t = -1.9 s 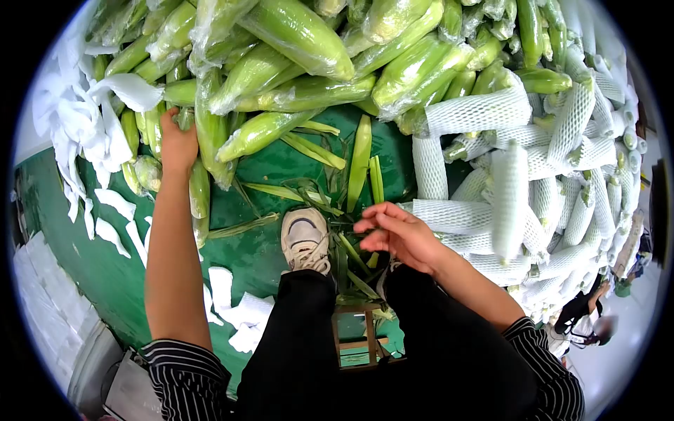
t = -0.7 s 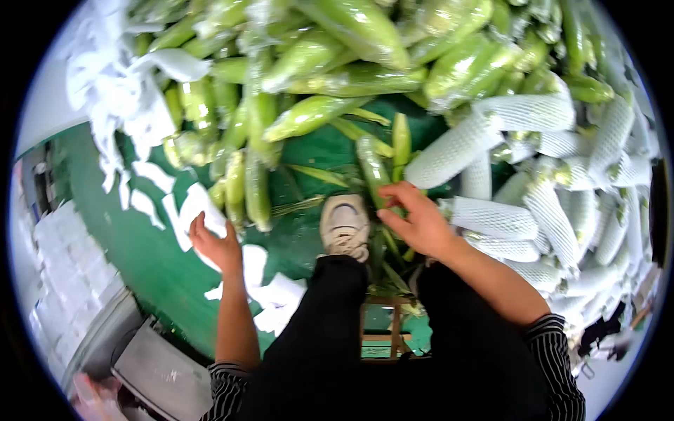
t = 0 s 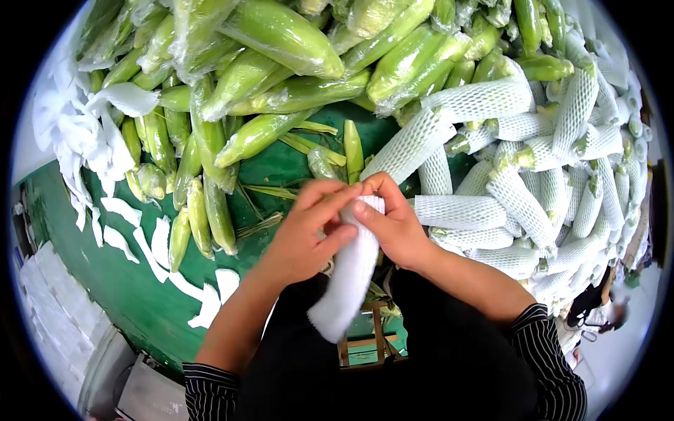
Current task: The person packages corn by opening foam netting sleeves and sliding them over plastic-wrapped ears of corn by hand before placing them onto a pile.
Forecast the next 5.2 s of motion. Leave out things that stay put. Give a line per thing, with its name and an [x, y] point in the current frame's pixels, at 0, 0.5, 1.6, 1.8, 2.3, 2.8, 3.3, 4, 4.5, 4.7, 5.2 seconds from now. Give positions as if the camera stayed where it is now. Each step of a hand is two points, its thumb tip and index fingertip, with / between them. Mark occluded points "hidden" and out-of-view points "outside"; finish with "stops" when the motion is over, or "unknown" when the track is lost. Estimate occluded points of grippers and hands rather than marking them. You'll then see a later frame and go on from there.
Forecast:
plastic-wrapped ear of corn: [323, 167] [332, 179] [320, 206] [344, 223] [364, 184] [309, 188] [393, 154] hidden hidden hidden hidden
white foam net sleeve: [349, 268] [340, 236] [337, 246] [376, 279] [386, 235] [301, 191] [390, 155] [528, 137] stops
white foam net sleeve: hidden hidden hidden hidden hidden hidden [230, 291] [234, 288] [304, 252] [321, 249] [310, 245]
white foam net sleeve: hidden hidden hidden hidden hidden hidden hidden hidden hidden [260, 255] [270, 234]
left hand: [346, 225]/[355, 186] [331, 166]/[304, 157] [309, 211]/[330, 197] [317, 225]/[334, 206] [326, 197]/[338, 195] [321, 157]/[322, 154] [337, 192]/[346, 154] [236, 290]/[227, 286] [288, 212]/[281, 200] [219, 180]/[204, 171] [226, 197]/[212, 175]
right hand: [358, 204]/[358, 197] [367, 224]/[381, 210] [348, 199]/[340, 191] [361, 215]/[354, 197] [380, 185]/[374, 177] [352, 148]/[350, 144] [345, 188]/[340, 160] [357, 219]/[351, 211] [335, 239]/[346, 215] [352, 239]/[368, 232] [353, 232]/[347, 222]

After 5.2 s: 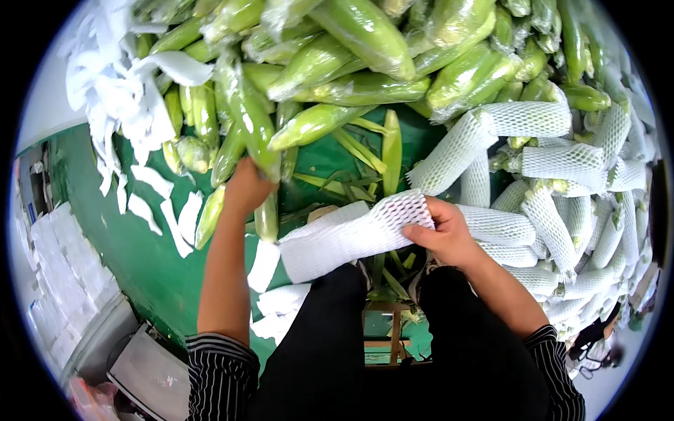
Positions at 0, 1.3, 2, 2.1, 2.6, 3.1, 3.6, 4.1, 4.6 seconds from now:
white foam net sleeve: [356, 238] [506, 197] [396, 186] [494, 210] [533, 198] stops
plastic-wrapped ear of corn: [251, 116] [462, 210] [407, 173] [513, 211] hidden hidden hidden hidden hidden
white foam net sleeve: [324, 221] [346, 188] [346, 188] [346, 188] [384, 244] [353, 254] [355, 265] [367, 194] [456, 255]
plastic-wrapped ear of corn: hidden [282, 200] [282, 200] [282, 200] [282, 200] [282, 200] [281, 201] [298, 209] [337, 194]
left hand: [271, 180]/[259, 156] [444, 240]/[454, 214] [388, 200]/[392, 179] [451, 228]/[463, 202] [394, 194]/[389, 168] [354, 182]/[383, 208] [233, 191]/[229, 201] [352, 232]/[354, 216] [349, 234]/[352, 222]
right hand: [404, 231]/[399, 220] [486, 181]/[453, 156] [419, 194]/[400, 189] [473, 218]/[443, 205] [400, 225]/[398, 186] [369, 251]/[379, 232] [389, 253]/[414, 251] [359, 190]/[352, 175] [364, 201]/[353, 179]

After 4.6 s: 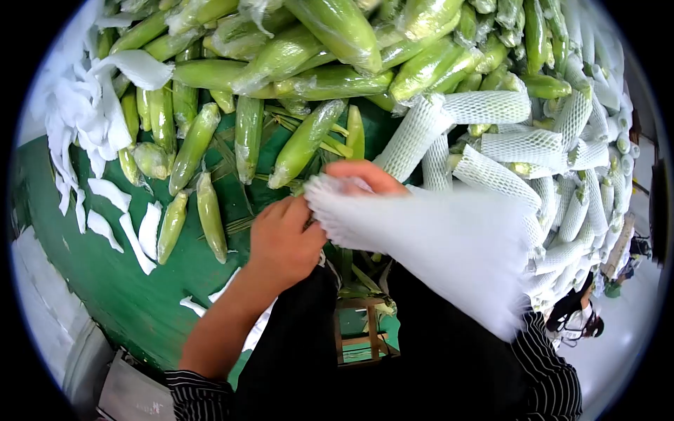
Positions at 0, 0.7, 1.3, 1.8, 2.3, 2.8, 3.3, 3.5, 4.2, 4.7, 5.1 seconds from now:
white foam net sleeve: [432, 240] [272, 254] [293, 243] [291, 182] [489, 148] stops
plastic-wrapped ear of corn: [305, 189] [281, 214] [290, 208] [286, 173] [474, 140] stops
white foam net sleeve: hidden hidden [241, 285] [241, 285] [241, 285] [241, 312] [217, 296] [221, 300] [220, 247] [231, 292] [212, 281]
left hand: [322, 229]/[324, 217] [250, 200]/[274, 192] [257, 191]/[273, 191] [284, 180]/[266, 167] [235, 277]/[215, 270] [237, 301]/[212, 272] [221, 256]/[221, 258] [214, 262]/[205, 256] [220, 270]/[206, 249] [215, 261]/[207, 255] [225, 259]/[198, 255]
right hand: [336, 194]/[322, 173] [288, 187]/[277, 184] [312, 174]/[300, 172] [313, 167]/[299, 170] [370, 211]/[362, 217] [264, 300]/[239, 260] [206, 239]/[213, 235] [202, 256]/[206, 246] [214, 251]/[212, 240] [206, 270]/[201, 249] [219, 257]/[213, 245]

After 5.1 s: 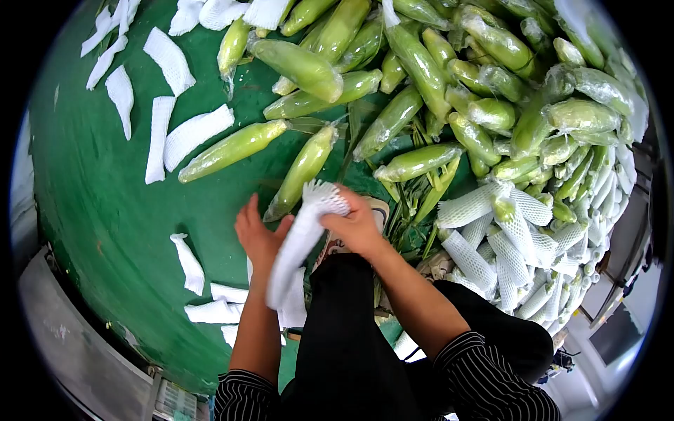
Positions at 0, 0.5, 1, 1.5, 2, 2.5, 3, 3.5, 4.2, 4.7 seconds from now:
white foam net sleeve: [299, 240] [367, 263] [351, 139] [406, 150] stops
plastic-wrapped ear of corn: [302, 172] [353, 145] [357, 145] hidden hidden hidden hidden hidden hidden hidden
white foam net sleeve: [261, 268] [261, 268] [261, 268] [261, 268] [282, 256] [285, 248] [406, 137] [384, 176] [242, 235] [188, 241]
plastic-wrapped ear of corn: [233, 151] [233, 151] [233, 151] [233, 151] [233, 151] [248, 151] [310, 143] [356, 115] [249, 200] [227, 201]
left hand: [287, 217]/[257, 198] [355, 207]/[364, 184] [319, 132]/[325, 123] [260, 268]/[238, 252] [254, 194]/[287, 200] [207, 190]/[204, 160] [288, 146]/[303, 121] [287, 144]/[293, 150] [213, 204]/[238, 183] [191, 212]/[208, 188]
right hand: [320, 218]/[316, 201] [386, 185]/[384, 126] [369, 111]/[358, 108] [314, 229]/[309, 226] [282, 222]/[274, 210] [294, 199]/[305, 195] [345, 89]/[321, 76] [345, 104]/[335, 102] [263, 164]/[253, 162] [228, 168]/[221, 164]

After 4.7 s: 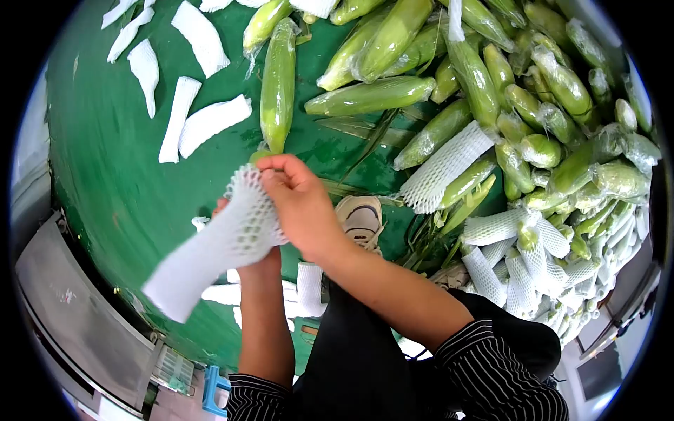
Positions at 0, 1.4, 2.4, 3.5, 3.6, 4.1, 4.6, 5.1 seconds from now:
white foam net sleeve: [216, 244] [456, 235] stops
plastic-wrapped ear of corn: [256, 195] [468, 214] stops
white foam net sleeve: [310, 288] [302, 265] [298, 201] [297, 267] [291, 255] [423, 240] stops
plastic-wrapped ear of corn: [278, 86] [278, 86] [283, 36] [287, 228] [287, 227] [407, 233] stops
white foam net sleeve: [200, 223] [200, 223] [200, 223] [200, 223] [200, 223] [200, 223] [239, 253] [345, 257]
left hand: [219, 210]/[238, 185] [302, 258]/[283, 236] [288, 46]/[258, 39] [239, 241]/[268, 215] [242, 238]/[270, 217] [385, 289]/[389, 277] [237, 241]/[225, 217] [343, 200]/[347, 199]
right hand: [264, 174]/[257, 167] [336, 242]/[332, 209] [357, 176]/[369, 174] [296, 203]/[281, 197] [292, 201]/[280, 196] [385, 243]/[376, 241] [303, 241]/[301, 212] [349, 239]/[370, 221]

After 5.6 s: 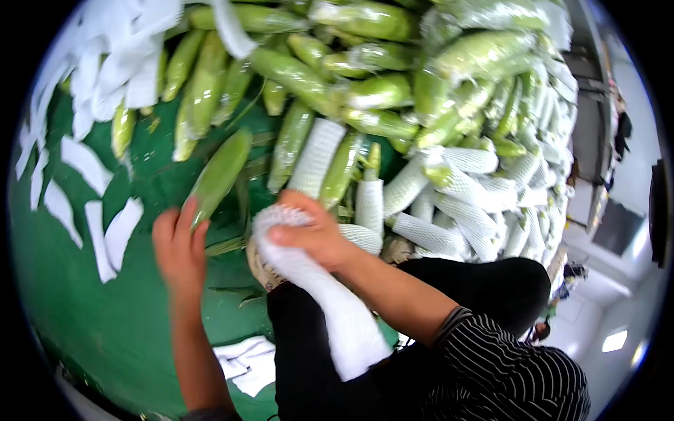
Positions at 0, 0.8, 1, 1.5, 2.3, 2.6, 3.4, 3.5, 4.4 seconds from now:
white foam net sleeve: [324, 292] [235, 292] [224, 303] [227, 291] [387, 210] [387, 210] [387, 210] [387, 210] hidden
plastic-wrapped ear of corn: [219, 177] [234, 287] [224, 300] [223, 289] hidden hidden hidden hidden hidden
white foam net sleeve: [61, 212] [61, 212] [61, 212] [61, 212] [61, 212] [63, 175] hidden hidden hidden
bunch of white foam sleeves: [246, 363] [246, 363] [246, 363] [246, 363] [246, 363] [246, 363] [219, 330] [182, 316] [580, 327]
left hand: [203, 226]/[191, 199] [202, 299]/[212, 277] [201, 290]/[212, 271] [196, 281]/[205, 277] [97, 205]/[68, 213] [105, 166]/[87, 163] [199, 333]/[198, 345] [169, 301]/[163, 312] [320, 338]/[303, 323]
right hand: [271, 236]/[280, 220] [213, 250]/[210, 251] [209, 252]/[209, 251] [212, 253]/[207, 246] [278, 273]/[270, 271] [261, 282]/[255, 278] [262, 276]/[257, 272] [261, 273]/[256, 270] [470, 280]/[470, 254]

